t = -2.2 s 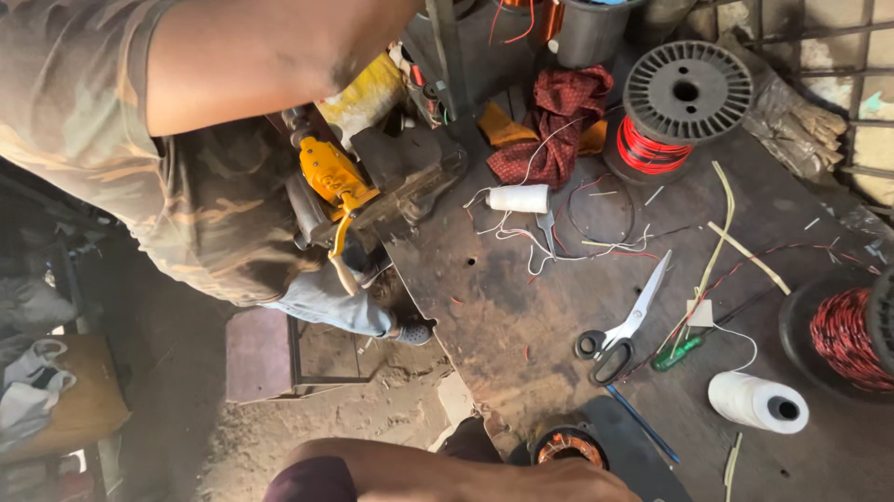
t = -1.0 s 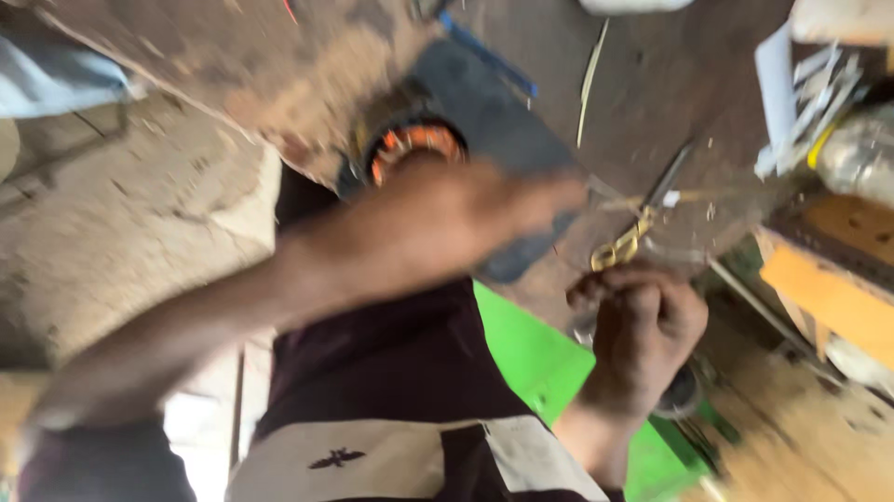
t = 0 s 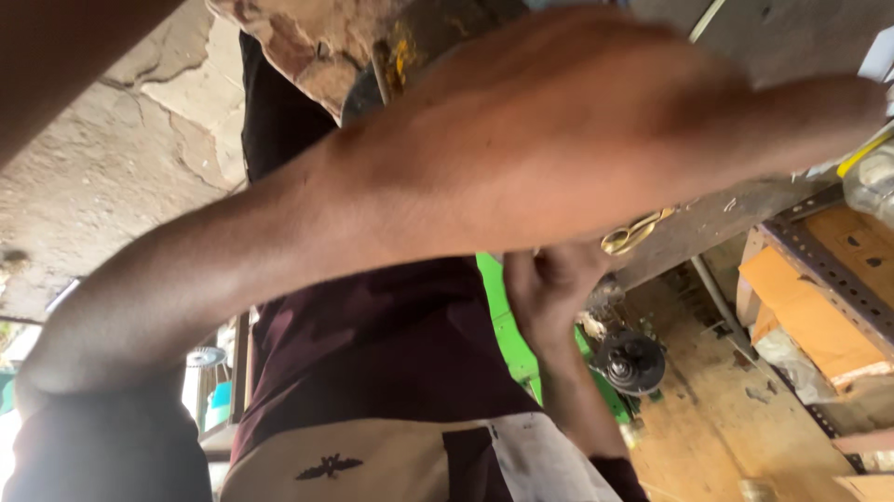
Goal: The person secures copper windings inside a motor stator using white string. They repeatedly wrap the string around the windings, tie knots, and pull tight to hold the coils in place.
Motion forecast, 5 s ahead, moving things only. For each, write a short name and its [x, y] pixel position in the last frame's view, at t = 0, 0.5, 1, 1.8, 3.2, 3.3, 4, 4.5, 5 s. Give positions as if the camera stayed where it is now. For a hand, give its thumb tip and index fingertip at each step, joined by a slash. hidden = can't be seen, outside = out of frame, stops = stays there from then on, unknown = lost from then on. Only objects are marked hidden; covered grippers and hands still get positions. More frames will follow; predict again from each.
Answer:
motor stator with copper windings: [426, 42] [426, 42] [426, 42] [426, 42] [426, 42] [426, 42] [465, 82] [462, 75] [453, 80]
white lacing string: hidden hidden hidden [537, 255] [514, 223] [522, 213] [482, 181] [472, 161] [472, 161]
left hand: [714, 142]/[846, 107] [778, 137]/[763, 118] [852, 125]/[640, 171] [612, 405]/[597, 356] [564, 351]/[616, 341] [555, 357]/[562, 348] [436, 182]/[470, 149] [437, 179]/[468, 157] [427, 174]/[456, 151]
right hand: [521, 221]/[523, 244] [565, 221]/[564, 225] [571, 248]/[572, 266] [509, 223]/[524, 207] [549, 162]/[562, 125] [555, 186]/[561, 163] [506, 217]/[489, 190] [492, 135]/[500, 118] [516, 170]/[510, 155]

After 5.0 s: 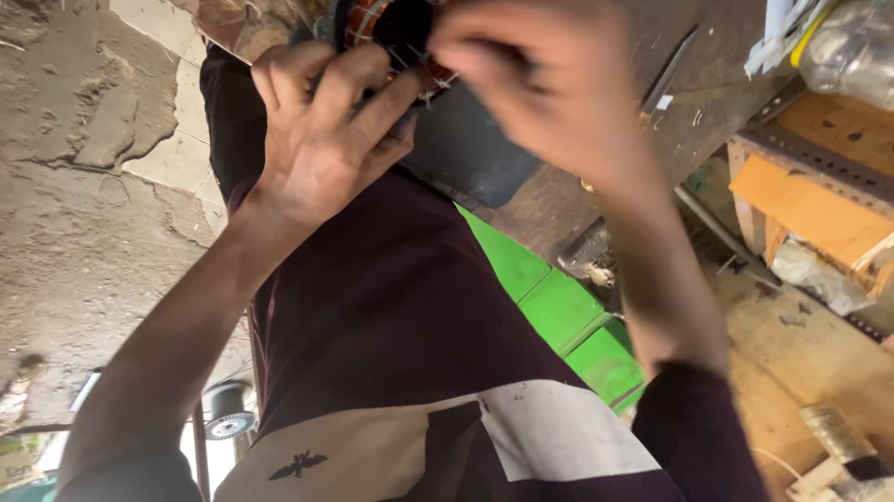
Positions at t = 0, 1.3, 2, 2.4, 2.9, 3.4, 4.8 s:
motor stator with copper windings: [394, 25] [384, 44] [379, 49] [381, 54] [385, 42] [387, 19] [374, 15]
white lacing string: [427, 89] [458, 113] [488, 130] [476, 151] [437, 134] [439, 102] [425, 118]
left hand: [395, 129]/[413, 90] [398, 127]/[389, 116] [394, 150]/[400, 143] [399, 149]/[406, 147] [407, 143]/[419, 130] [423, 112]/[422, 50] [392, 103]/[410, 92]
right hand: [465, 72]/[457, 61] [506, 141]/[456, 155] [536, 91]/[504, 176] [559, 122]/[512, 202] [582, 151]/[525, 218] [506, 174]/[472, 186] [442, 113]/[430, 81]

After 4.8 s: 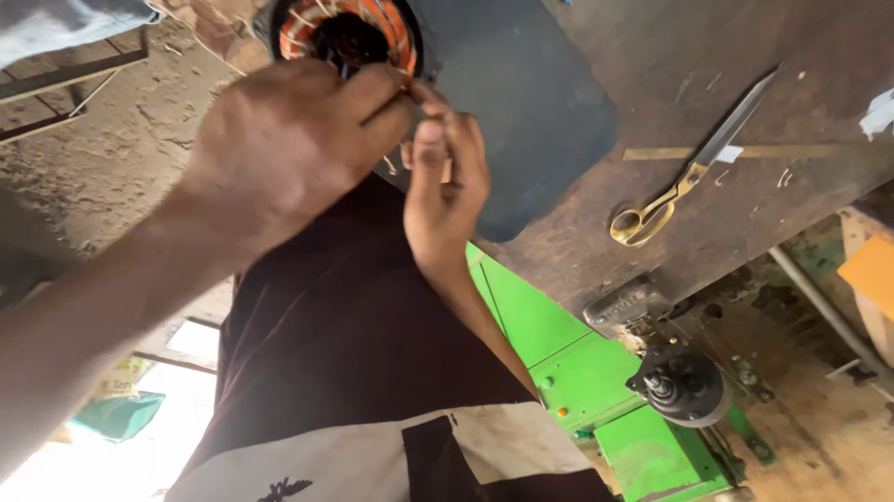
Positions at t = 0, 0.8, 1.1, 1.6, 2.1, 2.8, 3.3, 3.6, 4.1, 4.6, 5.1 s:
motor stator with copper windings: [346, 31] [342, 47] stops
white lacing string: [405, 132] [408, 140] [382, 135] [361, 141] [374, 136] [370, 124] [366, 124] [372, 121] [374, 122] stops
left hand: [363, 114]/[382, 106] [334, 123]/[348, 118] [394, 96]/[391, 91] [305, 183]/[327, 135] [327, 129]/[354, 107] [335, 107]/[339, 100] [340, 114]/[339, 102] [344, 117]/[341, 106] [347, 119]/[344, 107] [342, 119]/[344, 109] [350, 122]/[353, 106]
right hand: [427, 130]/[423, 98] [391, 136]/[402, 107] [387, 141]/[394, 115] [378, 132]/[391, 113] [375, 130]/[395, 104] [372, 116]/[387, 113] [370, 131]/[392, 108] [372, 122]/[393, 100] [383, 132]/[403, 100] [375, 128]/[393, 99] [379, 127]/[397, 106]

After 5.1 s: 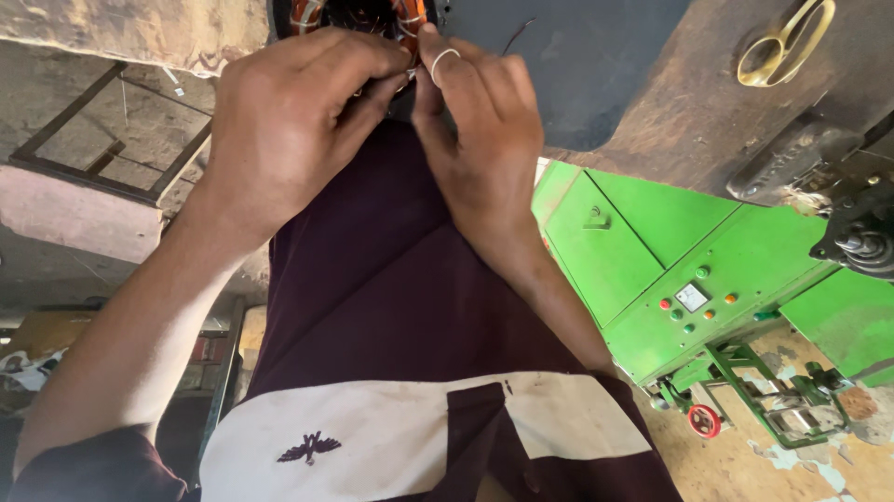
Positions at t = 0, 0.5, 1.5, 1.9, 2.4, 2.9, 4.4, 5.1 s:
motor stator with copper windings: [356, 14] [355, 5] [359, 24] [353, 19] [360, 22] hidden [384, 3] [360, 13]
white lacing string: [419, 70] [416, 80] [430, 78] [425, 80] [424, 73] [445, 72] [426, 79] [449, 94]
thin copper wire needle: [517, 35] [524, 26] [510, 39] [527, 39] [549, 64] hidden hidden hidden
left hand: [393, 86]/[388, 69] [393, 88]/[388, 65] [404, 72]/[396, 55] [388, 69]/[389, 48] [393, 81]/[384, 67] [401, 49]/[399, 37] [391, 78]/[378, 52] [317, 79]/[349, 71]
right hand: [423, 77]/[431, 45] [449, 90]/[453, 51] [449, 84]/[445, 87] [450, 89]/[433, 38] [449, 90]/[425, 34] [460, 91]/[445, 63] [456, 84]/[424, 42] [559, 64]/[526, 48]

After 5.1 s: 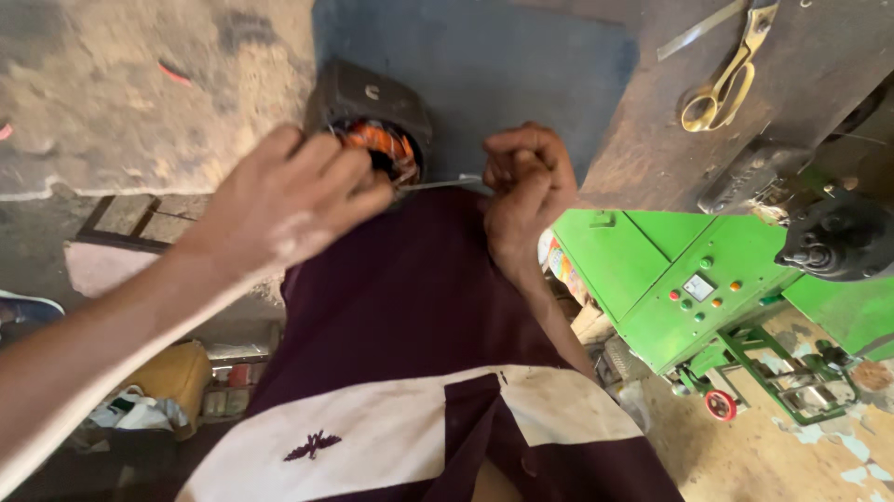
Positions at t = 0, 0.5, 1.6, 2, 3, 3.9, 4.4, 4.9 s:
motor stator with copper windings: [369, 134] [366, 142] [385, 169] [390, 199] [386, 156] stops
white lacing string: [444, 183] [441, 178] [424, 187] [410, 176] [463, 163] [450, 172] [454, 177] [459, 246]
left hand: [341, 184]/[365, 175] [356, 217]/[380, 197] [395, 208]/[371, 207] [382, 228]/[372, 209] [432, 221]/[439, 202] [540, 474]/[564, 480] [411, 226]/[411, 210] [449, 225]/[457, 210]
right hand: [528, 149]/[500, 144] [526, 157]/[495, 151] [471, 158]/[439, 156] [433, 163]/[429, 149] [487, 169]/[478, 162] [466, 166]/[463, 161] [484, 177]/[477, 175] [503, 228]/[490, 223]

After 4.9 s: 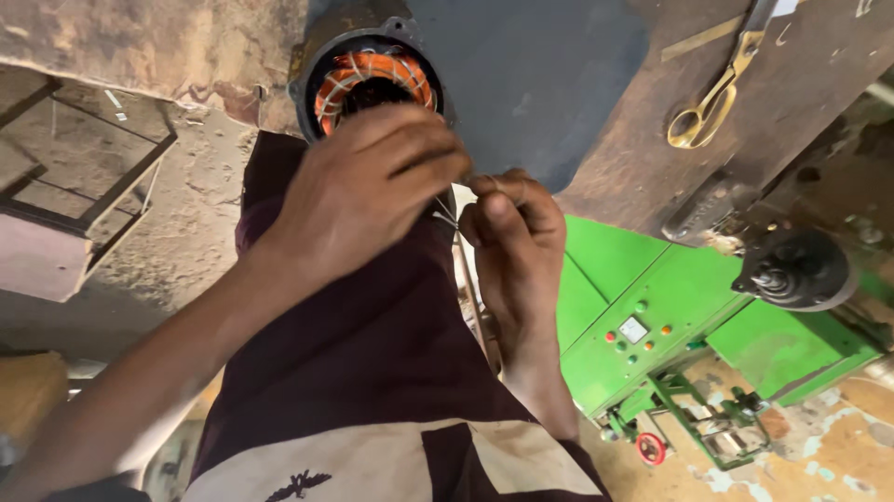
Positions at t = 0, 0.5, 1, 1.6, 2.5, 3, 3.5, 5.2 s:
motor stator with copper windings: [369, 81] [358, 83] [342, 83] [348, 82] [365, 91] [374, 82] [400, 97] hidden
white lacing string: [447, 212] [472, 205] [470, 214] [462, 223] [431, 266] [481, 197] [495, 189] [454, 107]
thin copper wire needle: hidden hidden hidden [487, 241] [484, 191] [481, 157] [485, 160] hidden
left hand: [439, 185]/[454, 165] [415, 142]/[418, 125] [390, 185]/[412, 147] [397, 167]/[414, 141] [398, 172]/[428, 157] [410, 163]/[447, 138] [412, 170]/[434, 163] [403, 165]/[416, 155]
right hand: [501, 196]/[485, 190] [603, 271]/[565, 269] [559, 255]/[563, 248] [534, 256]/[544, 254] [507, 259]/[528, 251] [516, 161]/[521, 160] [513, 155]/[515, 146] [479, 75]/[484, 76]

